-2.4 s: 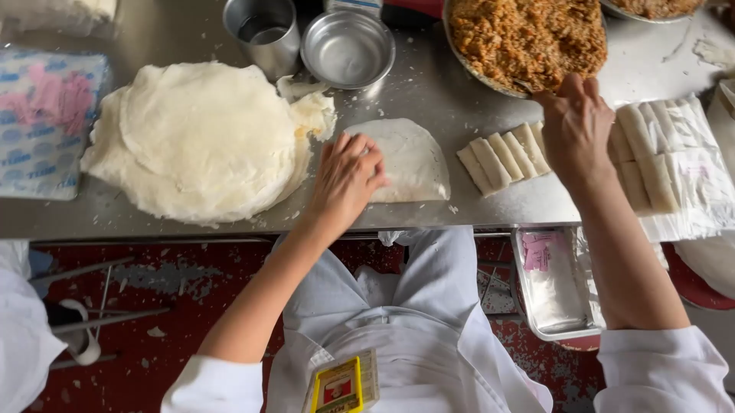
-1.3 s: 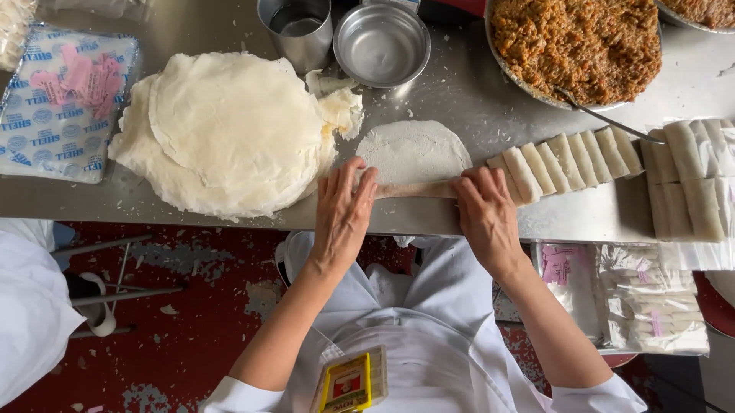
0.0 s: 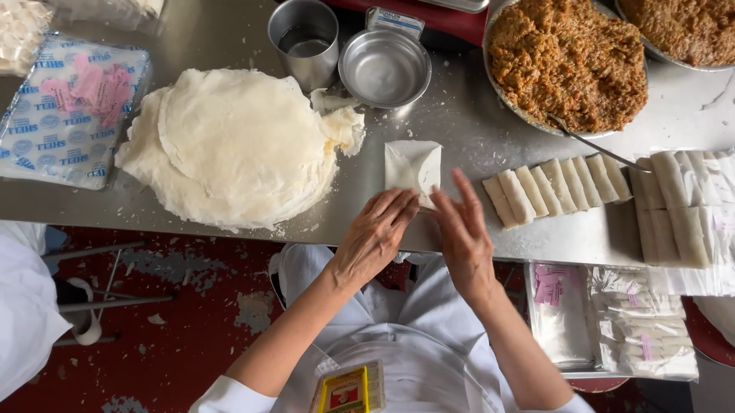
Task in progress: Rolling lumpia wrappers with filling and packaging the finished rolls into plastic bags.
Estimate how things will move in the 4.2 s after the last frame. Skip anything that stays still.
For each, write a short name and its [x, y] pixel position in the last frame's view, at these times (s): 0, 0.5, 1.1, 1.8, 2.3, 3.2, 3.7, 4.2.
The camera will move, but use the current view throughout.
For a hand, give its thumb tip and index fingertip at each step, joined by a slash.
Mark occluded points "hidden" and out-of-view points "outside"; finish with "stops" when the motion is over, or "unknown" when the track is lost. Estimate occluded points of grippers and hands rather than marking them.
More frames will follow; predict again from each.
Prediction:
lumpia wrapper / roll: [413, 177] [408, 174] [413, 172] [410, 169] [401, 171] [400, 179] [398, 177] [405, 171]
left hand: [399, 220]/[421, 203] [402, 217]/[418, 185] [399, 205]/[409, 187] [404, 193]/[417, 169] [392, 197]/[414, 176] [379, 175]/[404, 170] [386, 164]/[399, 156] [403, 165]/[417, 151]
right hand: [442, 212]/[434, 189] [412, 215]/[412, 193] [423, 190]/[415, 183] [368, 110]/[378, 96] [413, 182]/[411, 133] [426, 182]/[419, 174] [426, 171]/[423, 161] [440, 173]/[417, 159]

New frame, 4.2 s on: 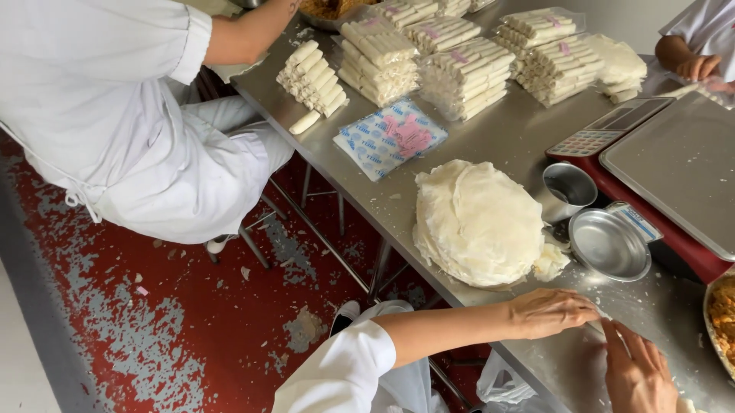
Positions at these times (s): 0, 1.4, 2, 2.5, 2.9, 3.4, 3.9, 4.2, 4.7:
lumpia wrapper / roll: [597, 321] outside outside outside outside stops
lumpia wrapper / roll: hidden hidden hidden hidden [484, 217] [597, 188] [618, 296] [617, 312] [596, 318]
left hand: [576, 317]/[598, 316] [600, 409]/[617, 404] [597, 411]/[630, 395] [512, 344]/[540, 324] [453, 205]/[452, 175] [447, 205]/[478, 169] [604, 245]/[585, 246] [596, 267]/[610, 263] [575, 269]/[571, 277]
right hand: [618, 348]/[606, 322] outside outside outside [477, 216]/[488, 191] [653, 169]/[631, 170] [711, 278]/[639, 273] [669, 311]/[666, 296] [633, 314]/[632, 312]

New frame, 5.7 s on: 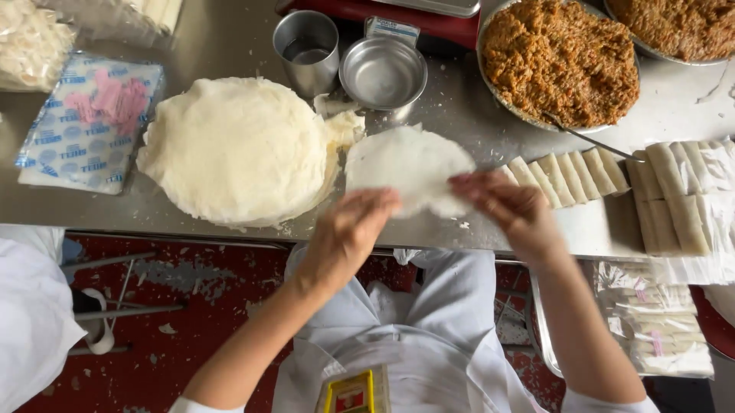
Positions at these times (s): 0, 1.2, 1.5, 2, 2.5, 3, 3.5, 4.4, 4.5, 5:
metal fork: [591, 140] [591, 140] [591, 140] [591, 140] [591, 140] [579, 119] [577, 101] [442, 214] [449, 210] [455, 215]
lumpia wrapper / roll: [410, 170] [399, 195] [395, 193] [396, 192] stops
left hand: [385, 212]/[403, 209] [400, 251]/[406, 194] [397, 247]/[415, 215] [403, 241]/[413, 217] [404, 236]/[407, 211] [391, 231]/[409, 204] [380, 231]/[409, 205] [381, 239]/[365, 185] [379, 241]/[367, 188] [405, 234]/[396, 204]
right hand: [462, 198]/[451, 194] [406, 177]/[429, 125] [395, 176]/[411, 130] [387, 160]/[387, 114] [646, 136]/[652, 131] [610, 133]/[591, 122] [595, 107]/[589, 99] [482, 229]/[459, 228] [492, 221]/[473, 220] [480, 218]/[465, 206]

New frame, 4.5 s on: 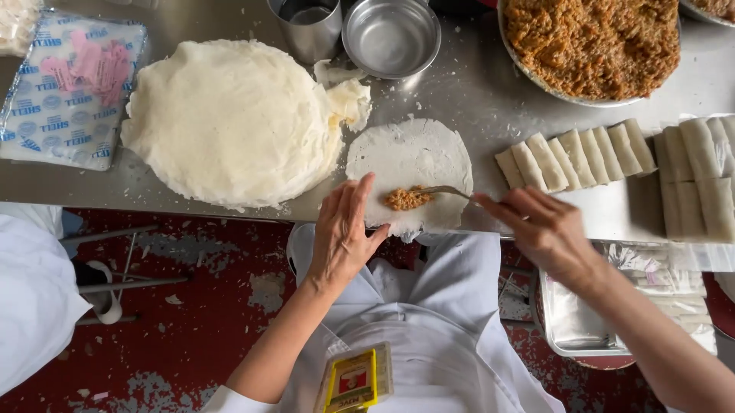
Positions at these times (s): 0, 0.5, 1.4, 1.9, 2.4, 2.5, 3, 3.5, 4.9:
metal fork: [459, 194] [467, 199] hidden hidden [641, 109] stops
lumpia wrapper / roll: [410, 176] [410, 176] [415, 169] [426, 152] [408, 163] [413, 155] [427, 155] [427, 150] [414, 155]
left hand: [385, 226]/[372, 171] [412, 220]/[403, 189] [401, 206]/[400, 196] [368, 205]/[375, 185] [364, 192]/[367, 186] [364, 192]/[365, 183] [397, 186]/[412, 171] [406, 195]/[423, 175] [406, 205]/[417, 175]
right hand: [506, 206]/[485, 205] [494, 203]/[477, 190] [414, 204]/[401, 183] [473, 173]/[461, 153] [433, 187]/[412, 169] [407, 186]/[388, 167] [411, 187]/[412, 130] [464, 192]/[441, 175] [415, 137]/[412, 109]

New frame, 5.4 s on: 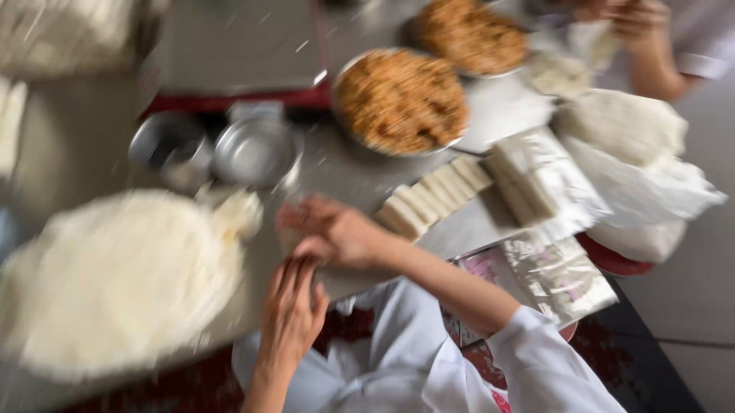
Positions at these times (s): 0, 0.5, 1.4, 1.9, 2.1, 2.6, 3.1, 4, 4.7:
lumpia wrapper / roll: [299, 239] [306, 247] [303, 232] [302, 226] [297, 231] [299, 222] [295, 213] [325, 300] [353, 289]
left hand: [316, 287]/[316, 262] [317, 281]/[303, 246] [289, 262]/[297, 241] [298, 252]/[300, 229] [290, 245]/[288, 230] [280, 248]/[295, 226] [284, 233]/[287, 221] [334, 330]/[296, 284] [348, 292]/[344, 271]
right hand: [299, 258]/[282, 228] [333, 269]/[328, 252] [326, 240]/[318, 235] [322, 241]/[318, 241] [314, 235]/[302, 227] [308, 233]/[301, 224] [303, 228]/[297, 216] [331, 292]/[331, 280] [355, 297]/[353, 273]

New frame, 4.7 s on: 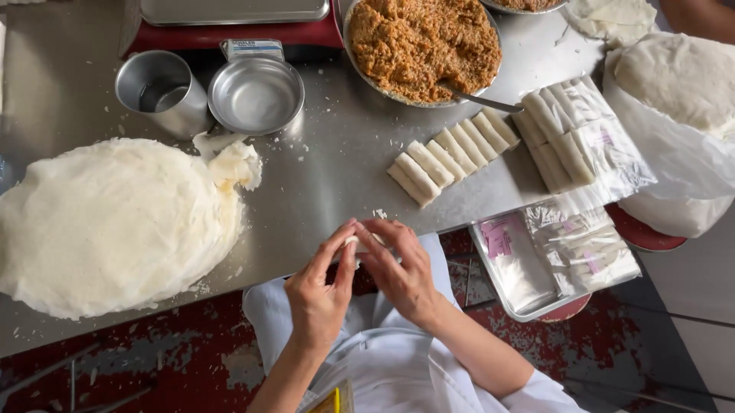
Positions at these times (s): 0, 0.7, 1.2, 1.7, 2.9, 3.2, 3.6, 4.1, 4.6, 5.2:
lumpia wrapper / roll: [359, 243] [467, 160] [445, 154] [446, 151] [446, 151] [446, 151] [446, 151] [446, 151] [446, 151] hidden
thin round lumpia wrapper: hidden hidden hidden hidden hidden hidden [159, 208] [100, 237] [56, 252] [201, 158]
left hand: [353, 246]/[350, 224] [368, 257]/[348, 218] [324, 269]/[324, 243] [396, 249]/[407, 229] unknown
right hand: [361, 252]/[359, 227] [470, 169]/[463, 147] [442, 145]/[437, 136] [429, 241]/[420, 219] [374, 207]/[376, 214] [351, 246]/[341, 249] [190, 250]/[158, 230] [157, 237]/[148, 238] [101, 278]/[80, 254] [210, 116]/[207, 97]

